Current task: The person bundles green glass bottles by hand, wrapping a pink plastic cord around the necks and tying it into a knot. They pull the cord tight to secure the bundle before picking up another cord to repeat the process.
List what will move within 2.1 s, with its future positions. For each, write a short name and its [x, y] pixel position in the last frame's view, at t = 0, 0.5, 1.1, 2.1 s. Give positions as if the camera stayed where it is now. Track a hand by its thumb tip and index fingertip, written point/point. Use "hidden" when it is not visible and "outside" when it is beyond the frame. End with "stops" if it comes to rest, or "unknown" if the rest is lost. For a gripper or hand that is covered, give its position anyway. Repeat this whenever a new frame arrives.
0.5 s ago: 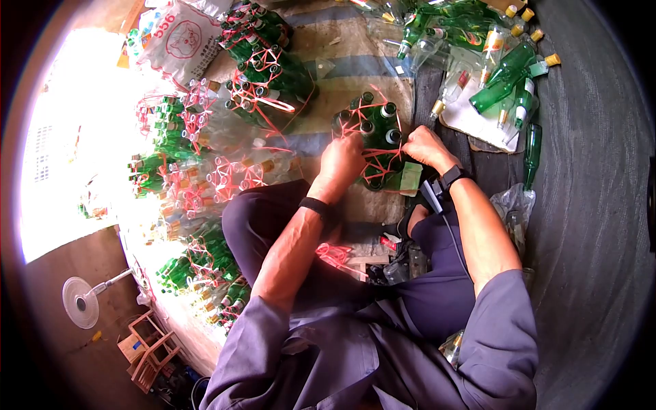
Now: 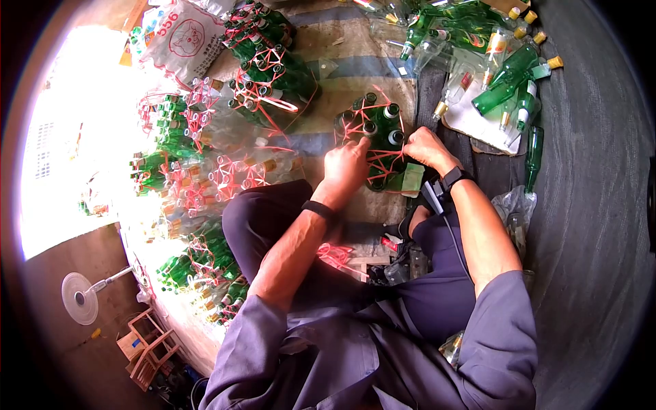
left hand: [362, 154]/[360, 149] [366, 160]/[366, 147] [364, 152]/[368, 146] [374, 162]/[374, 148]
right hand: [404, 147]/[415, 148] [406, 142]/[413, 141] [417, 140]/[420, 139] [410, 147]/[419, 145]

